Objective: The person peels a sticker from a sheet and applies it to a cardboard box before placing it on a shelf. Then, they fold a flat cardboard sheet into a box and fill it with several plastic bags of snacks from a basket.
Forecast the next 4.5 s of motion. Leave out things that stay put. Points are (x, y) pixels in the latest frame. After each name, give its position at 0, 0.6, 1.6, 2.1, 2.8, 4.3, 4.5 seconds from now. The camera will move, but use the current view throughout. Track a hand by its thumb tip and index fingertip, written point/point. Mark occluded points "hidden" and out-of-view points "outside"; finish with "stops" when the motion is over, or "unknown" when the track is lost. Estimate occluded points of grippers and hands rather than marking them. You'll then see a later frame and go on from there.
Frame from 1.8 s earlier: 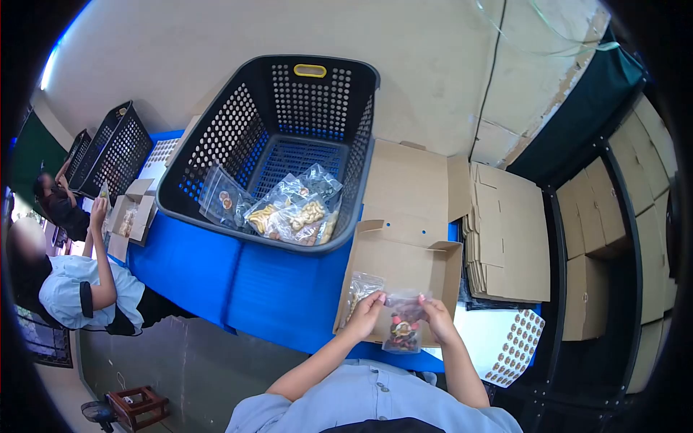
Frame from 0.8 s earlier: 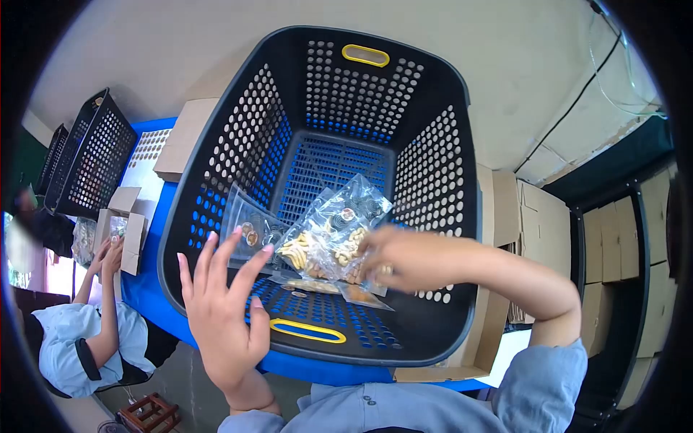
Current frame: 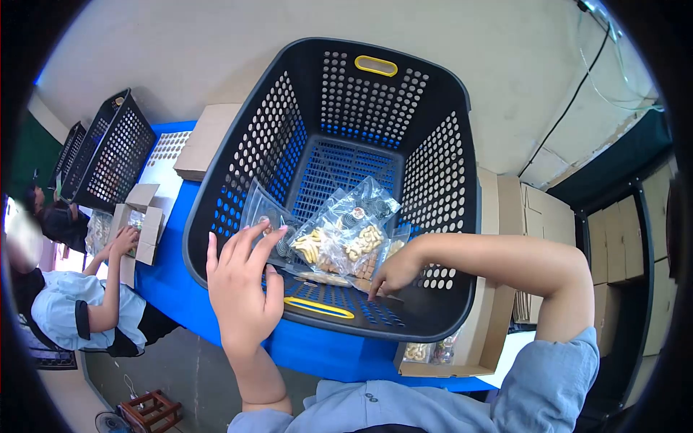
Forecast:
clear bag of orange round snacks: (377, 292) (528, 316) (502, 347) (502, 351) (500, 347) (485, 368) (508, 347)
left hand: (270, 271)/(279, 233) (415, 364)/(382, 312) (511, 352)/(507, 346) (515, 368)/(511, 350) (506, 366)/(505, 346) (488, 361)/(488, 350) (497, 361)/(489, 333)
right hand: (383, 301)/(376, 305) (557, 324)/(578, 303) (521, 357)/(513, 343) (518, 358)/(511, 344) (514, 357)/(509, 341) (513, 360)/(499, 356) (523, 355)/(517, 338)

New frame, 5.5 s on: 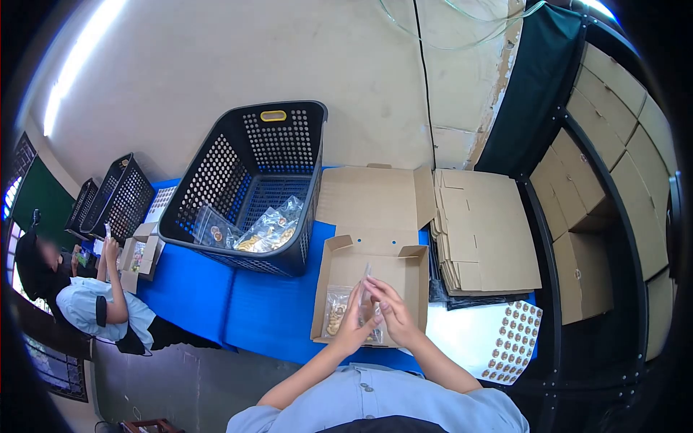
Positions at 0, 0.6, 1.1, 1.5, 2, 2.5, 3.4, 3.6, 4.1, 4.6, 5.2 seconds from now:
clear bag of orange round snacks: (366, 300) (374, 319) (367, 298) (375, 308) (364, 284) (331, 273) (335, 273) (341, 276) (370, 259) (364, 294) (389, 316)
left hand: (381, 314)/(368, 283) (361, 304)/(370, 297) (382, 314)/(370, 285) (371, 309)/(379, 300) (343, 295)/(347, 277) (329, 274)/(332, 274) (342, 287)/(344, 278) (334, 283)/(340, 281) (352, 292)/(343, 264) (359, 296)/(361, 285) (359, 320)/(357, 301)
right hand: (380, 302)/(368, 288) (393, 297)/(378, 294) (371, 311)/(369, 284) (379, 302)/(375, 294) (373, 283)/(366, 276) (338, 265)/(340, 253) (338, 272)/(337, 249) (338, 273)/(343, 261) (383, 261)/(375, 258) (371, 296)/(379, 276) (393, 316)/(406, 302)

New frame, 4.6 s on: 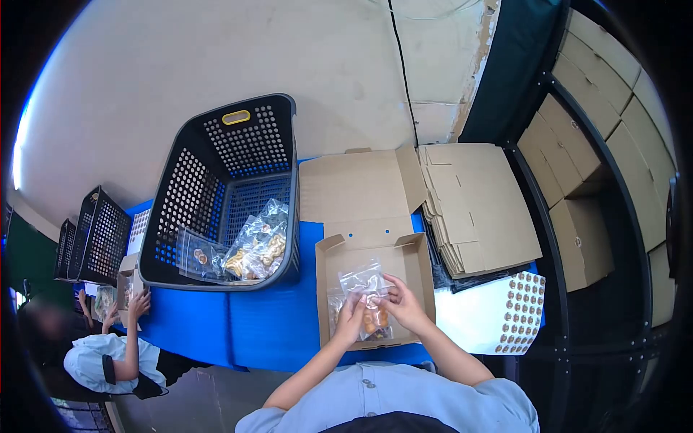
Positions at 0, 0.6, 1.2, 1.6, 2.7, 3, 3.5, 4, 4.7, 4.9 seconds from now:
clear bag of orange round snacks: (368, 300) (395, 311) (389, 306) (389, 309) (384, 313) (381, 316) stops
clear bag of cashews: (269, 249) (269, 249) (269, 249) (269, 249) (269, 249) (269, 249) (269, 249) (258, 258) (197, 268) (268, 235)
left hand: (364, 301)/(363, 288) (366, 321)/(360, 303) (360, 332)/(346, 299) (361, 332)/(345, 303) (373, 327)/(369, 307) (345, 317)/(356, 308) (200, 257)/(198, 235) (207, 290)/(206, 279) (186, 297)/(189, 300) (187, 282)/(188, 283)
right hand: (377, 302)/(381, 277) (399, 310)/(410, 293) (376, 323)/(379, 301) (366, 319)/(373, 300) (386, 320)/(392, 321) (393, 298)/(407, 290) (241, 210)/(250, 194) (280, 257)/(278, 255) (187, 260)/(190, 253) (254, 213)/(256, 195)

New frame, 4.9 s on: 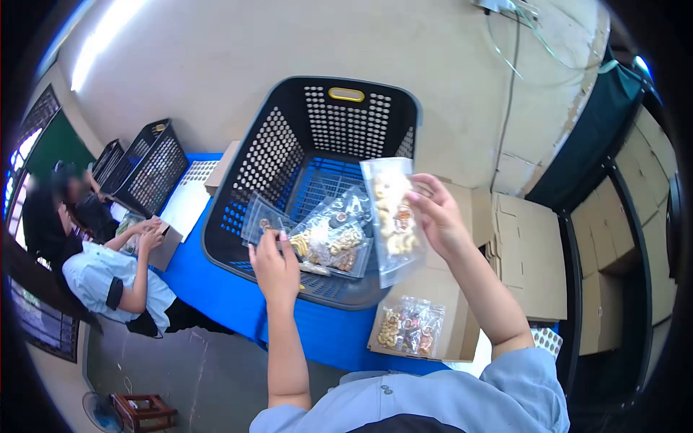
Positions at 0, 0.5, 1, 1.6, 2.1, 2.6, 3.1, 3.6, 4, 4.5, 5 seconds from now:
clear bag of cashews: (394, 220) (484, 282) (478, 274) (433, 309) (435, 313) (434, 313) (433, 314) (432, 311) (425, 311) (428, 309) (427, 315)
left hand: (284, 237)/(281, 239) (312, 205)/(308, 209) (443, 316)/(441, 305) (434, 312)/(434, 300) (435, 311)/(434, 305) (433, 314)/(432, 306) (440, 332)/(434, 306) (439, 332)/(435, 305) (432, 311)/(426, 297) (438, 318)/(430, 296) (438, 332)/(431, 303)
right hand: (412, 193)/(410, 180) (506, 283)/(507, 274) (489, 299)/(497, 290) (443, 315)/(444, 302) (449, 312)/(444, 301) (449, 316)/(445, 299) (445, 317)/(444, 303) (444, 314)/(442, 303) (439, 312)/(436, 301) (447, 310)/(439, 302) (439, 315)/(437, 307)

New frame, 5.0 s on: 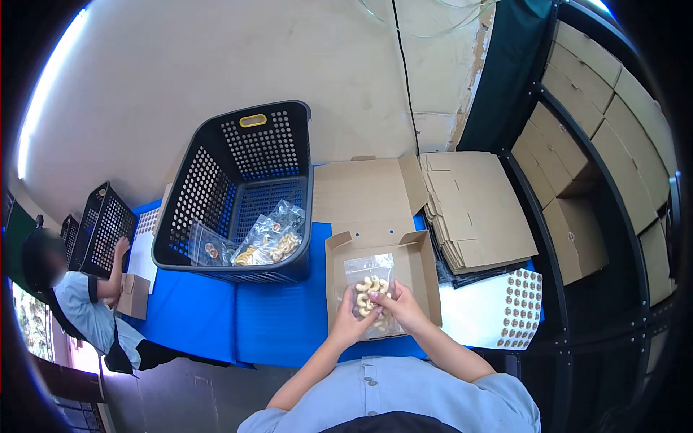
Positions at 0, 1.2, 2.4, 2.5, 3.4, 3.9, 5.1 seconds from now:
clear bag of cashews: (370, 294) (367, 294) (384, 306) (378, 309) (371, 291) (388, 281) (365, 294)
left hand: (380, 310)/(364, 283) (361, 292)/(360, 285) (383, 310)/(377, 293) (375, 300)/(373, 290) (370, 292)/(372, 284) (363, 285)/(364, 270) (370, 295)/(364, 280)
right hand: (374, 293)/(372, 285) (375, 294)/(367, 286) (389, 283)/(384, 281) (384, 289)/(378, 285) (379, 279)/(385, 264) (397, 269)/(389, 264) (374, 287)/(384, 259)

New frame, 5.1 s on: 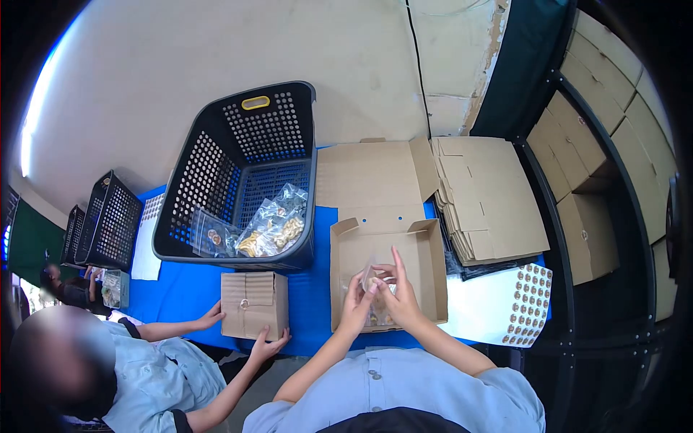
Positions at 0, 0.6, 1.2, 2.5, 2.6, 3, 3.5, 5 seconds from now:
clear bag of cashews: (368, 288) (379, 307) (375, 291) (418, 287) (413, 292) (410, 294) (410, 298) (388, 298)
left hand: (374, 288)/(369, 271) (370, 285)/(376, 284) (381, 303)/(373, 277) (373, 314)/(361, 290) (372, 313)/(362, 289) (367, 312)/(359, 290) (363, 311)/(358, 292) (228, 250)/(226, 229)
right hand: (378, 282)/(389, 251) (386, 287)/(376, 284) (379, 299)/(373, 271) (419, 287)/(437, 266) (413, 293)/(431, 272) (410, 296)/(427, 273) (386, 270)/(389, 258) (349, 220)/(350, 196)

